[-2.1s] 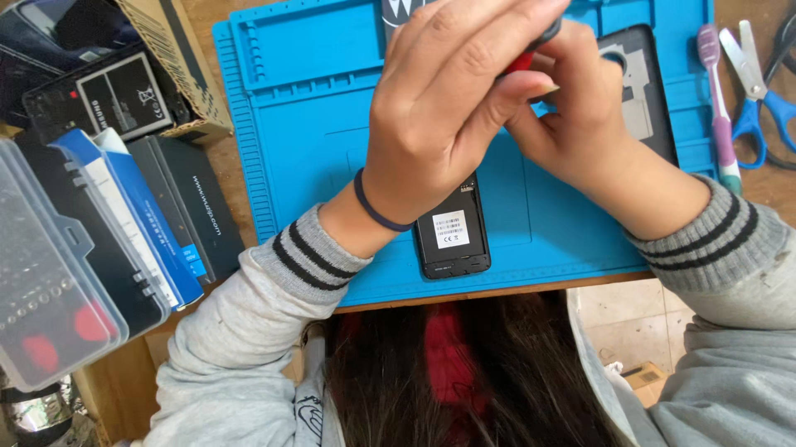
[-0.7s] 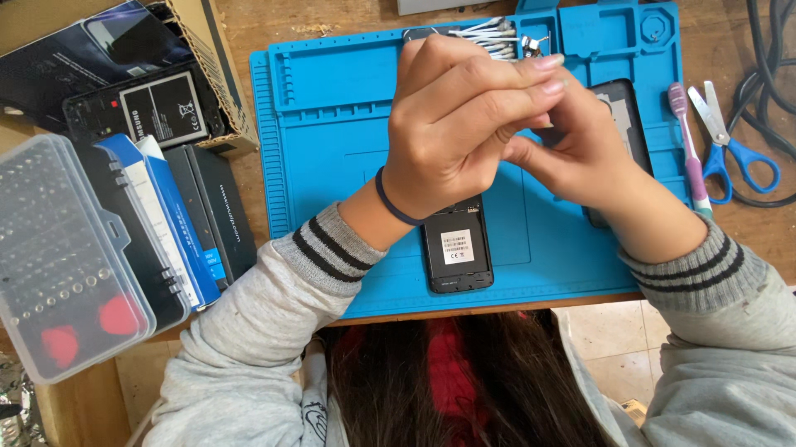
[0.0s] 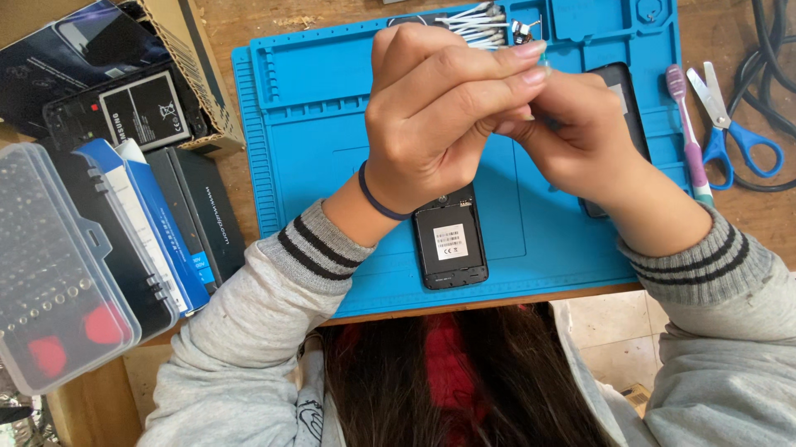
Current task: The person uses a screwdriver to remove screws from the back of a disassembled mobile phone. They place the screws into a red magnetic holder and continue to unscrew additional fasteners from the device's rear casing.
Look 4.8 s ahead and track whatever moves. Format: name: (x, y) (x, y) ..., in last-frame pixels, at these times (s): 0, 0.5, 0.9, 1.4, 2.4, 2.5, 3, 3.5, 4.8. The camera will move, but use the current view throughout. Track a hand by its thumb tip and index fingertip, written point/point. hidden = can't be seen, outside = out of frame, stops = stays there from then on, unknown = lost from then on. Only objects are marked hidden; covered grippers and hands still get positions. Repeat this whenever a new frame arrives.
left hand: (514, 96)/(541, 76) (526, 104)/(544, 87) (510, 100)/(539, 83) (516, 100)/(540, 79) (521, 112)/(548, 88) (518, 106)/(541, 85) (512, 112)/(543, 84) (522, 117)/(550, 95) (519, 118)/(553, 104)
right hand: (500, 114)/(514, 121) (498, 118)/(506, 123) (504, 131)/(516, 127) (496, 121)/(509, 113) (488, 139)/(520, 73) (487, 136)/(512, 115) (488, 140)/(513, 106) (480, 135)/(520, 106) (477, 134)/(529, 111)

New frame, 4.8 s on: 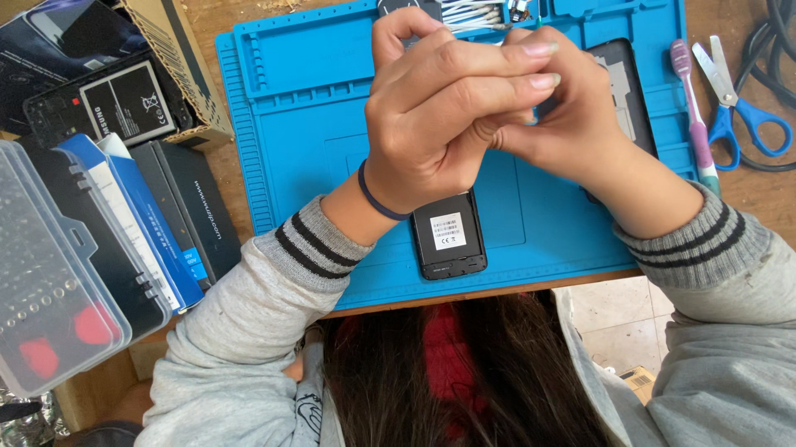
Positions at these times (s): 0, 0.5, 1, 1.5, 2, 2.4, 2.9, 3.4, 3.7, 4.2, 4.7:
red and black screwdriver: hidden hidden hidden hidden hidden hidden hidden hidden (518, 78) (600, 44) (580, 45)
left hand: (511, 100)/(547, 85) (510, 99)/(541, 82) (502, 88)/(530, 66) (493, 87)/(528, 62) (491, 96)/(534, 67) (496, 93)/(528, 66) (499, 87)/(535, 69) (498, 88)/(533, 67) (452, 59)/(486, 12) (427, 79)/(395, 47) (378, 72)/(385, 77)
right hand: (470, 119)/(524, 93) (477, 126)/(523, 68) (475, 119)/(523, 43) (471, 125)/(495, 86) (472, 125)/(501, 87) (485, 120)/(495, 100) (484, 122)/(518, 113) (480, 127)/(495, 52) (476, 135)/(473, 89) (596, 15)/(572, 43) (558, 41)/(547, 49)

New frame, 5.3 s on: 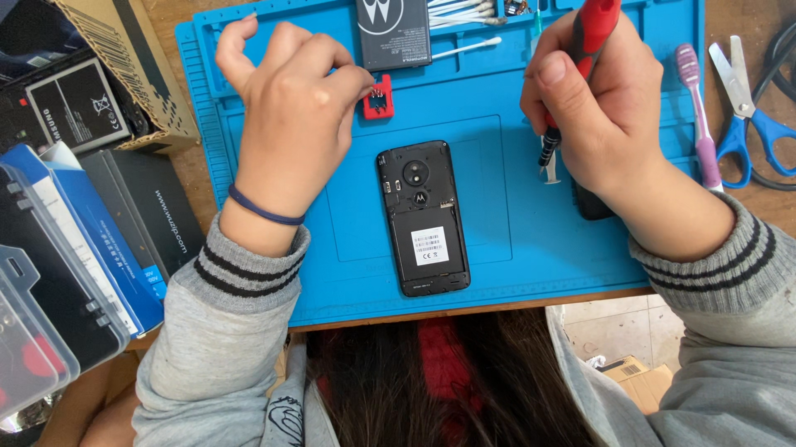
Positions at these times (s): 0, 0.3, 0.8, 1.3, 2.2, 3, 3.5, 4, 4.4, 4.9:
red and black screwdriver: (578, 68) (578, 62) (576, 60) (561, 72) (486, 143) stops
red magnetic screw holder: (378, 98) (378, 98) (384, 102) (384, 99) (439, 132) (442, 146) (443, 147) (449, 147) stops
left hand: (353, 71)/(368, 87) (349, 71)/(364, 88) (379, 131)/(363, 95) (387, 117)/(383, 66) (431, 128)/(452, 81) (449, 155)/(453, 94) (450, 159)/(458, 99) (452, 165)/(455, 101) (450, 167)/(445, 101) (441, 158)/(456, 122)
right hand: (552, 65)/(542, 64) (547, 68)/(536, 68) (534, 78)/(527, 75) (518, 82)/(516, 72) (470, 134)/(458, 107) (476, 147)/(455, 118) (475, 145)/(456, 123) (475, 134)/(472, 124) (487, 117)/(475, 124) (475, 134)/(478, 135)

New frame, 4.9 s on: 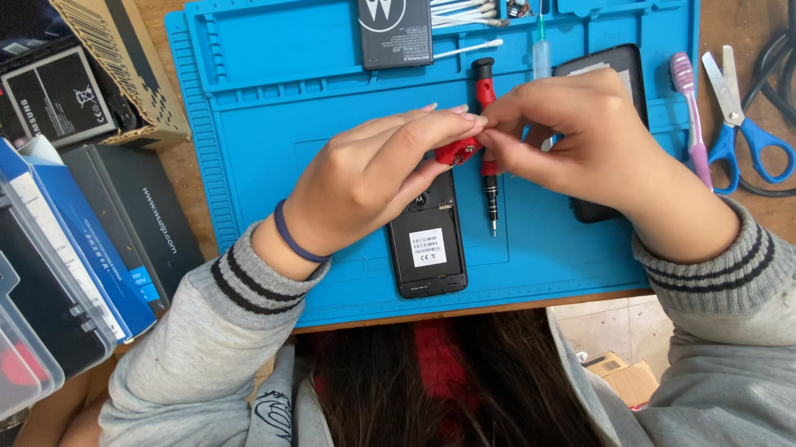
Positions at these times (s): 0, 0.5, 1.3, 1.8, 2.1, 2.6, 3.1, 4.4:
red and black screwdriver: (489, 145) (489, 145) (489, 145) (489, 145) (489, 145) (489, 145) (552, 88) (609, 133)
red magnetic screw holder: (459, 149) (461, 153) (401, 78) stops
left hand: (447, 158)/(467, 122) (451, 163)/(470, 128) (421, 105)/(406, 53) (439, 134)/(461, 131) (441, 132)/(439, 137) (444, 147)/(451, 137) (461, 144)/(444, 151) (448, 137)/(440, 160)
right hand: (482, 135)/(484, 136) (486, 130)/(495, 133) (487, 103)/(494, 112) (470, 139)/(461, 131) (476, 130)/(459, 120) (488, 125)/(510, 26) (557, 84)/(535, 33) (675, 144)/(660, 92)

